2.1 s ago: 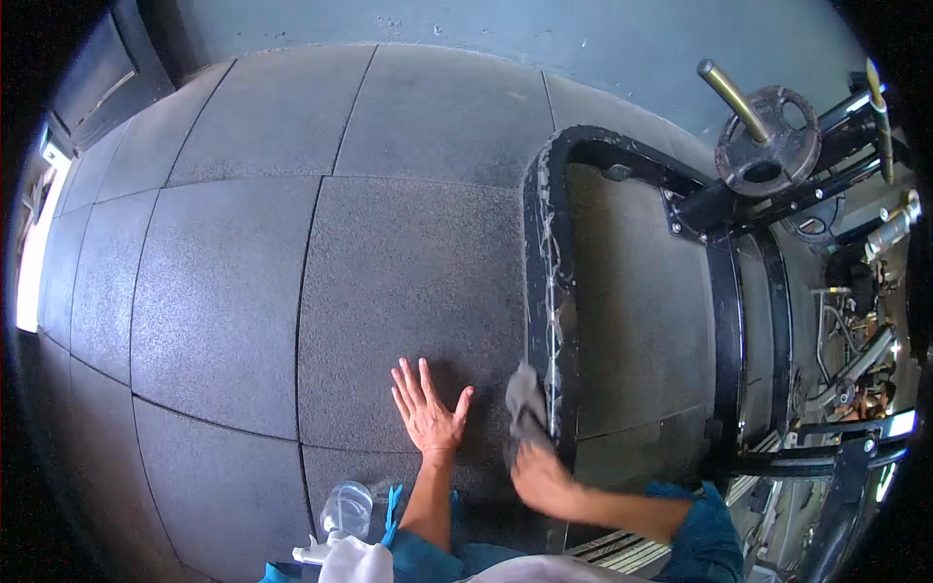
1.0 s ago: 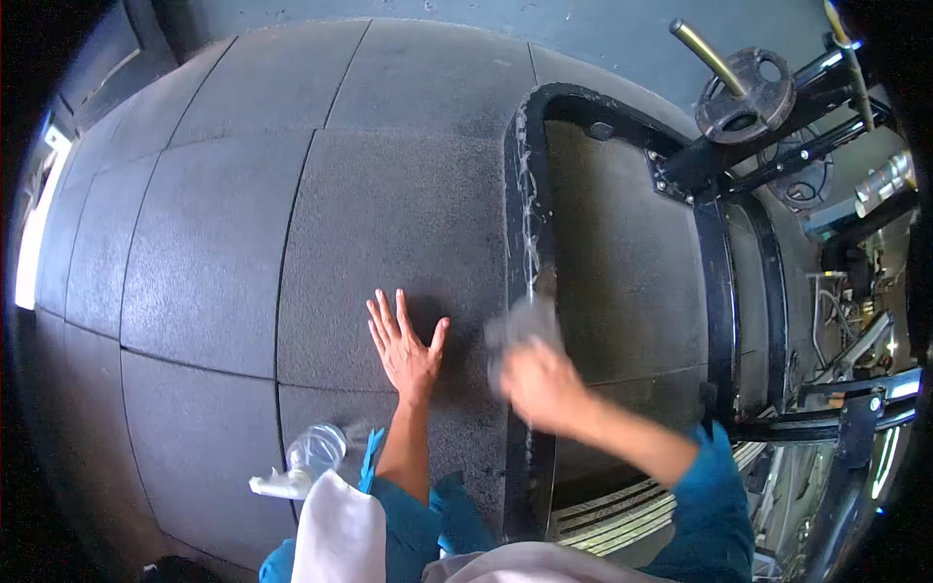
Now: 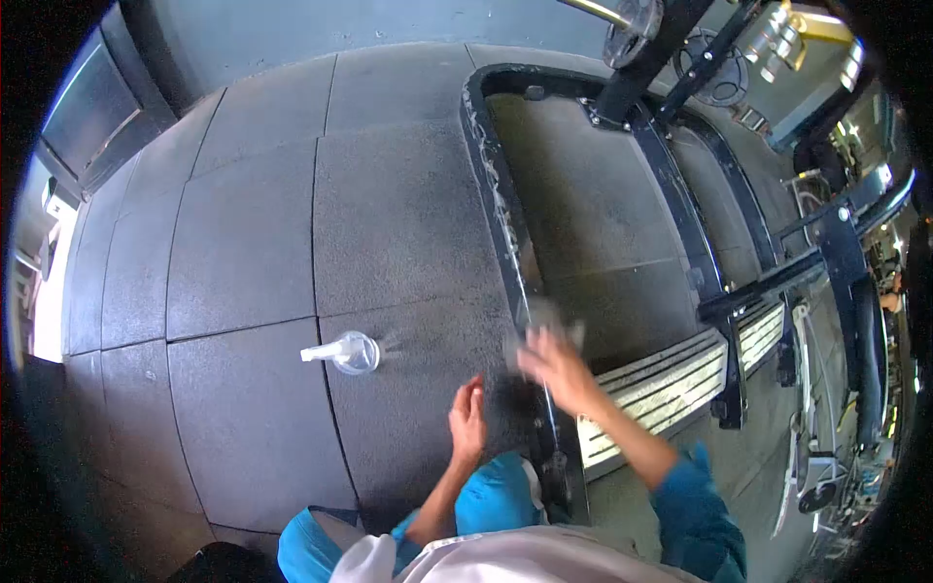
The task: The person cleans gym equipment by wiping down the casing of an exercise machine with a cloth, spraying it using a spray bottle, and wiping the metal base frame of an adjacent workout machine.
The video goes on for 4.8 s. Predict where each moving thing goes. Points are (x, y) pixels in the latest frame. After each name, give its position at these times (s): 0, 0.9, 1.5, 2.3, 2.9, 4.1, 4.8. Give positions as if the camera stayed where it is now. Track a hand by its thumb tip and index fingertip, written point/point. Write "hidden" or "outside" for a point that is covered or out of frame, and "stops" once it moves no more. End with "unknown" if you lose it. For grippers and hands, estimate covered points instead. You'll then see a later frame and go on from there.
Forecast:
gray-brown cleaning cloth: (545, 329) (562, 459) (574, 449) (567, 417) (544, 351) (584, 527) (435, 527)
left hand: (474, 386)/(474, 375) (450, 406)/(445, 400) (421, 423)/(417, 413) (435, 416)/(428, 404) (503, 414)/(495, 403) (569, 499)/(555, 480) (407, 531)/(413, 517)
right hand: (540, 372)/(523, 357) (557, 490)/(546, 476) (548, 504)/(551, 490) (533, 453)/(531, 435) (550, 380)/(533, 366) (584, 543)/(577, 536) (440, 470)/(433, 443)

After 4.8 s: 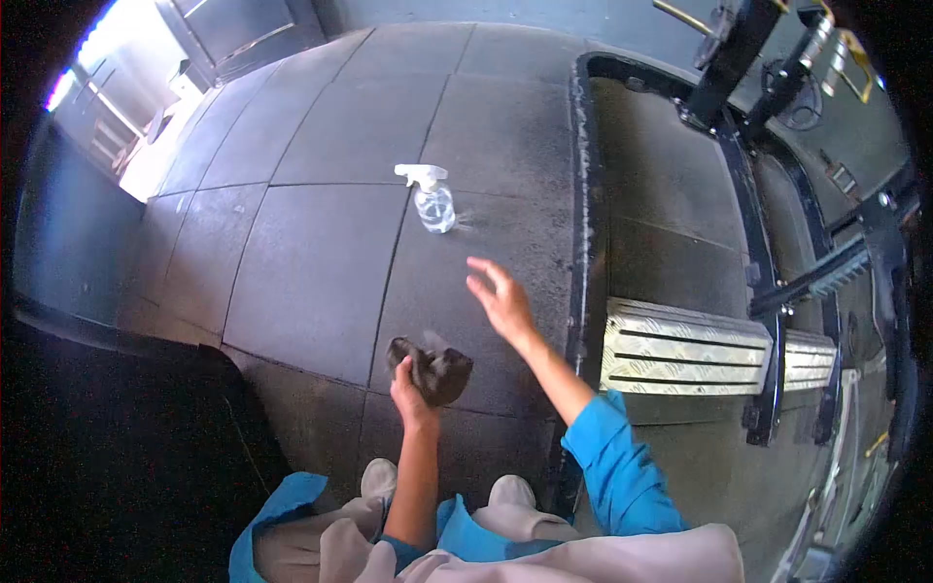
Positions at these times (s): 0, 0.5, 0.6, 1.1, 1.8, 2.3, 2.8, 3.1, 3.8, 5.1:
gray-brown cleaning cloth: (433, 370) (377, 389) (384, 371) (378, 383) (404, 422) (428, 487) (395, 564) (396, 567) hidden (402, 515)
clear spray bottle with white trigger: (432, 200) (429, 204) (431, 221) (582, 418) outside (651, 533) (620, 554) (634, 559) (692, 508) (690, 510)
left hand: (405, 358)/(418, 352) (346, 376)/(357, 371) (349, 356)/(360, 352) (352, 357)/(362, 356) (377, 394)/(394, 392) (403, 478)/(405, 465) (366, 568)/(366, 544) (362, 572)/(362, 549) outside (372, 521)/(384, 497)
right hand: (466, 282)/(470, 262) (419, 210)/(434, 188) (421, 226)/(433, 203) (570, 431)/(598, 400) outside (661, 513)/(658, 500) (620, 545)/(620, 527) (636, 548)/(635, 536) (710, 497)/(709, 489) (686, 541)/(709, 530)

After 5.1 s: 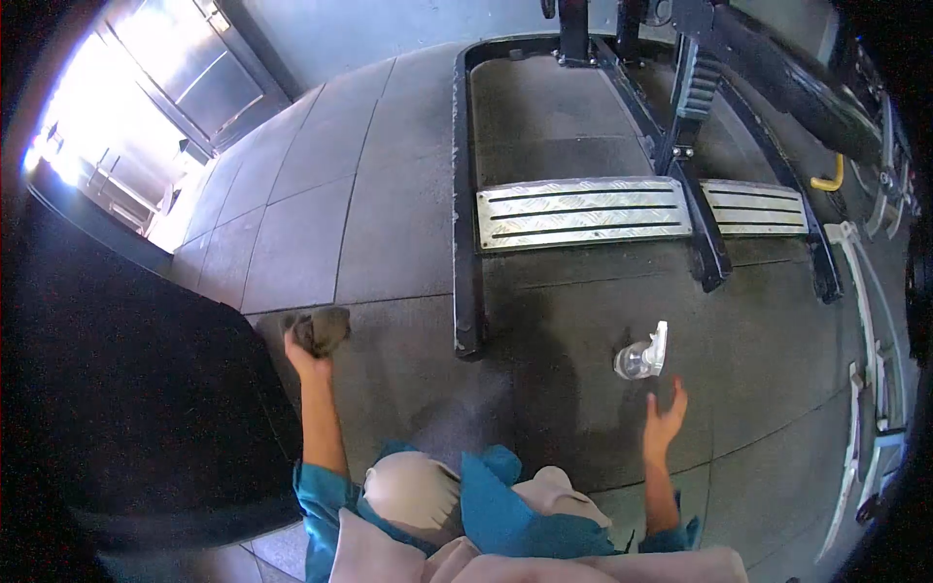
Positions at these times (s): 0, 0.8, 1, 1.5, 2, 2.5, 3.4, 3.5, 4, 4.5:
gray-brown cleaning cloth: (319, 331) (479, 290) (478, 229) (483, 300) (498, 299) (481, 290) (463, 238) (462, 271) (462, 279) (519, 331)
left hand: (295, 325)/(307, 313) (438, 329)/(451, 327) (448, 333)/(458, 333) (459, 333)/(459, 330) (458, 336)/(454, 335) (461, 336)/(456, 326) (463, 335)/(445, 321) (461, 341)/(444, 330) (417, 380)/(407, 372) (430, 320)/(426, 308)
right hand: (644, 391)/(670, 372) (462, 304)/(453, 290) (452, 233)/(444, 227) (478, 320)/(478, 298) (481, 285)/(483, 270) (460, 308)/(449, 291) (451, 281)/(460, 276) (452, 318)/(460, 312) (449, 334)/(457, 328) (523, 330)/(517, 325)

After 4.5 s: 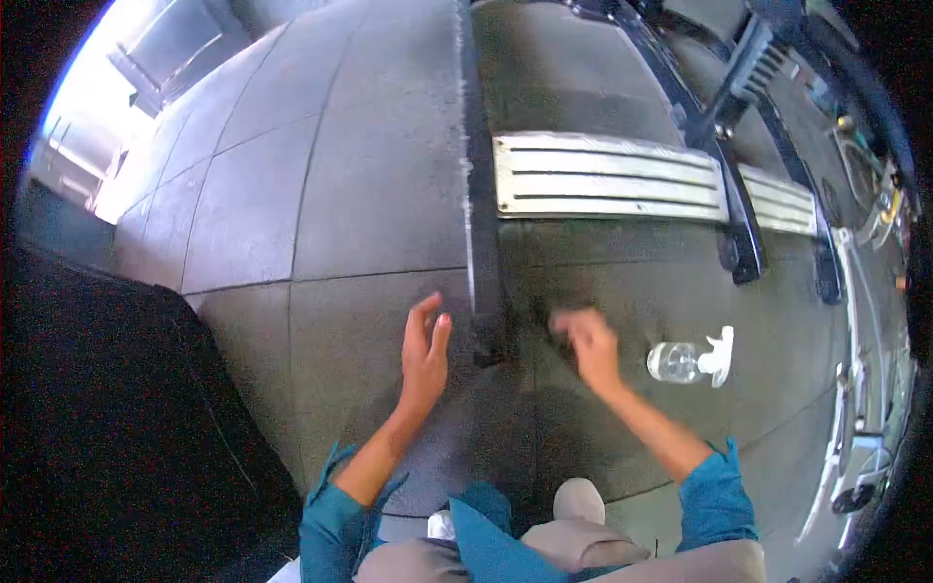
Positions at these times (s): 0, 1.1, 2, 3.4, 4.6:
gray-brown cleaning cloth: (561, 329) (549, 322) (544, 280) (537, 279) (498, 154)
left hand: (444, 318)/(434, 296) (488, 290)/(466, 268) (483, 290)/(472, 280) (483, 290)/(474, 280) (457, 293)/(470, 285)
right hand: (567, 328)/(558, 321) (513, 317)/(514, 291) (508, 253)/(510, 228) (509, 272)/(512, 249) (470, 156)/(462, 139)

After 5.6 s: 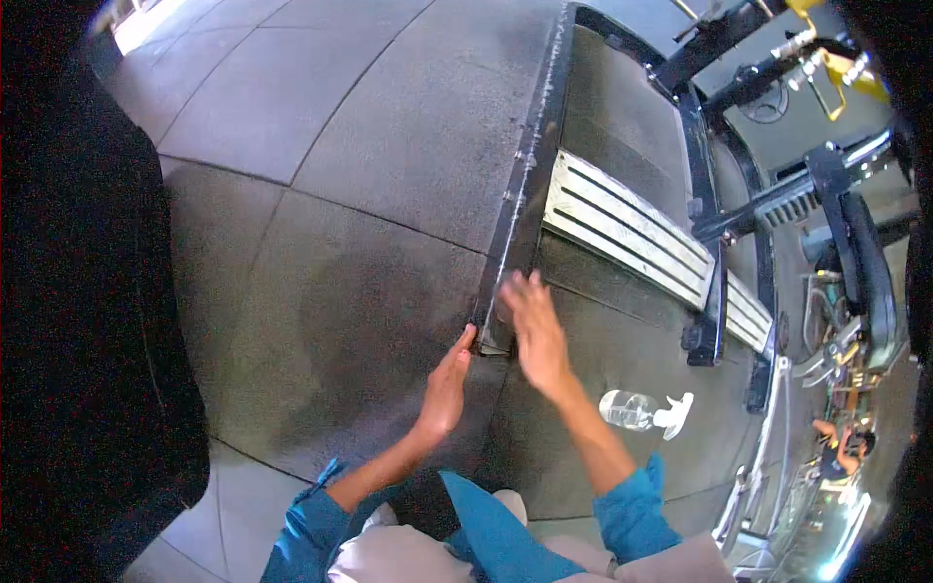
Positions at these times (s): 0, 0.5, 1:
gray-brown cleaning cloth: (512, 299) (520, 261) (527, 212)
left hand: (463, 350)/(466, 328) (488, 360)/(470, 335) (490, 360)/(467, 339)
right hand: (517, 312)/(508, 282) (475, 304)/(479, 299) (505, 253)/(498, 252)

